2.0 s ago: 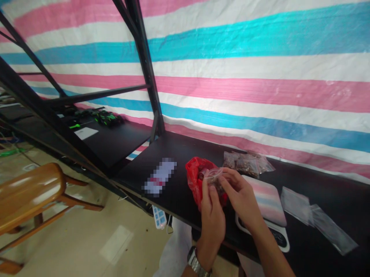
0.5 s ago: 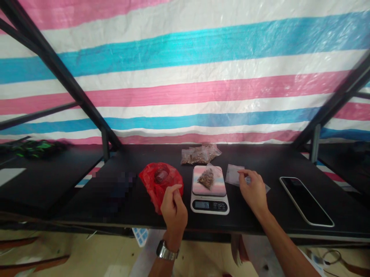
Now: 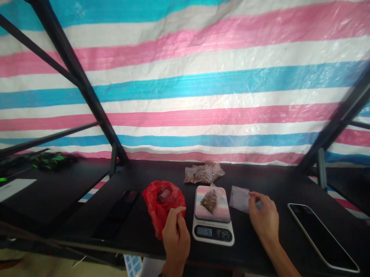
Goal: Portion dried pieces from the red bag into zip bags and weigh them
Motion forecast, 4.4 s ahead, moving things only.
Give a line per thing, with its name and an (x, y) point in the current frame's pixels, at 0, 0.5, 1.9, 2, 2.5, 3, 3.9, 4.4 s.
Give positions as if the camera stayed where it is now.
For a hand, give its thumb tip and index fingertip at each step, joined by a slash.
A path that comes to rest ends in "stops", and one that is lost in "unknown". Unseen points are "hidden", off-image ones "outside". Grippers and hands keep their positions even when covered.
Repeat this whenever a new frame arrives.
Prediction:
small clear zip bag of dried pieces: (210, 200) (210, 200) (210, 203) (207, 206) (175, 215) (179, 218) (178, 212) (197, 202)
left hand: (178, 212)/(185, 209) (170, 215)/(171, 206) (178, 222)/(183, 209) (176, 224)/(179, 211) (160, 218)/(175, 210) (168, 213)/(181, 214) (170, 211)/(176, 206) unknown
right hand: (250, 195)/(247, 194) (230, 195)/(228, 194) (215, 194)/(220, 192) (213, 195)/(218, 192) (165, 199)/(172, 194) (171, 202)/(172, 202) (176, 200)/(176, 199) (199, 191)/(202, 196)

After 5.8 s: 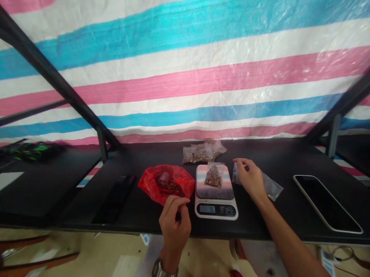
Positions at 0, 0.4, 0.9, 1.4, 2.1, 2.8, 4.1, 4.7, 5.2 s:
small clear zip bag of dried pieces: (213, 176) (213, 176) (213, 176) (173, 218) (134, 218) (140, 207) (140, 208) (144, 211) (136, 212)
small clear plastic scoop cup: (164, 179) (164, 179) (164, 179) (164, 179) (163, 177) (180, 172) (166, 176) (169, 183) (170, 167)
left hand: (181, 201)/(190, 203) (182, 201)/(191, 203) (179, 206)/(188, 206) (189, 214)/(178, 192) (122, 219)/(150, 215) (135, 207)/(151, 202) (144, 204)/(155, 192) (155, 204)/(156, 194) (144, 206)/(147, 191)
right hand: (238, 159)/(233, 161) (229, 163)/(226, 165) (223, 161)/(222, 164) (166, 198)/(172, 199) (153, 179)/(152, 177) (170, 179)/(171, 177) (148, 180)/(157, 180) (149, 194)/(151, 196) (144, 179)/(150, 176)

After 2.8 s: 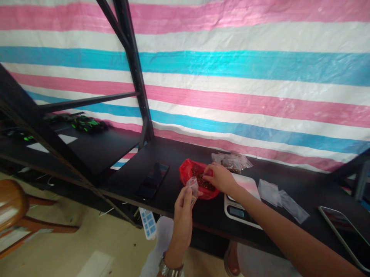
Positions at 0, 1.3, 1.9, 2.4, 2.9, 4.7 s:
small clear zip bag of dried pieces: (192, 189) (194, 189) (199, 192) (195, 190) (198, 192) (297, 195)
small clear plastic scoop cup: (206, 174) (206, 172) (207, 178) (211, 165) (194, 171) (194, 171)
left hand: (190, 188)/(195, 189) (197, 187)/(197, 182) (203, 191)/(200, 183) (197, 189)/(193, 179) (190, 184)/(207, 191) (220, 197)/(213, 196)
right hand: (204, 176)/(205, 175) (209, 168)/(210, 170) (205, 179)/(208, 181) (208, 166)/(210, 165) (201, 177)/(200, 181) (323, 254)/(305, 249)

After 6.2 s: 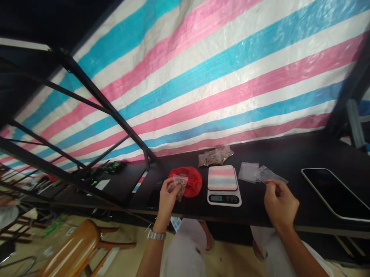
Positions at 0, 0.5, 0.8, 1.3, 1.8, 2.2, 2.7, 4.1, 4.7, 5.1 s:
small clear zip bag of dried pieces: (179, 187) (172, 186) (175, 183) (175, 183) (176, 184) (176, 184) (175, 184) (175, 178) (217, 177) (218, 177)
left hand: (182, 182)/(176, 179) (176, 181)/(176, 182) (179, 175)/(178, 179) (179, 175)/(178, 176) (183, 178)/(181, 179) (182, 176)/(181, 177) (182, 176)/(181, 175) (183, 171)/(182, 172) (219, 165)/(214, 165) (203, 214)/(209, 212)

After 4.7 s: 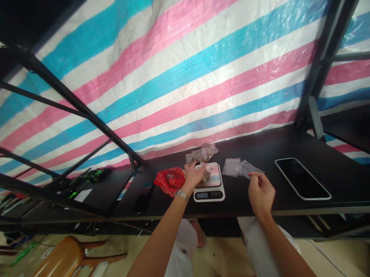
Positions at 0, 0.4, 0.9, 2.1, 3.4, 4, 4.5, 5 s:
small clear zip bag of dried pieces: (203, 175) (204, 174) (204, 174) (203, 163) (209, 171) (197, 159) (196, 161) (193, 162)
left hand: (204, 163)/(200, 163) (189, 213)/(195, 210) (206, 228)/(213, 230) (198, 158)/(199, 159) (197, 174)/(202, 170) (192, 159)/(195, 159) (188, 157)/(191, 158) (185, 157)/(188, 158)
right hand: (254, 175)/(248, 174) (252, 173)/(246, 175) (251, 174)/(246, 175) (233, 167)/(232, 169) (216, 157)/(217, 158) (198, 151)/(201, 153) (197, 151)/(200, 155) (194, 154)/(197, 149)

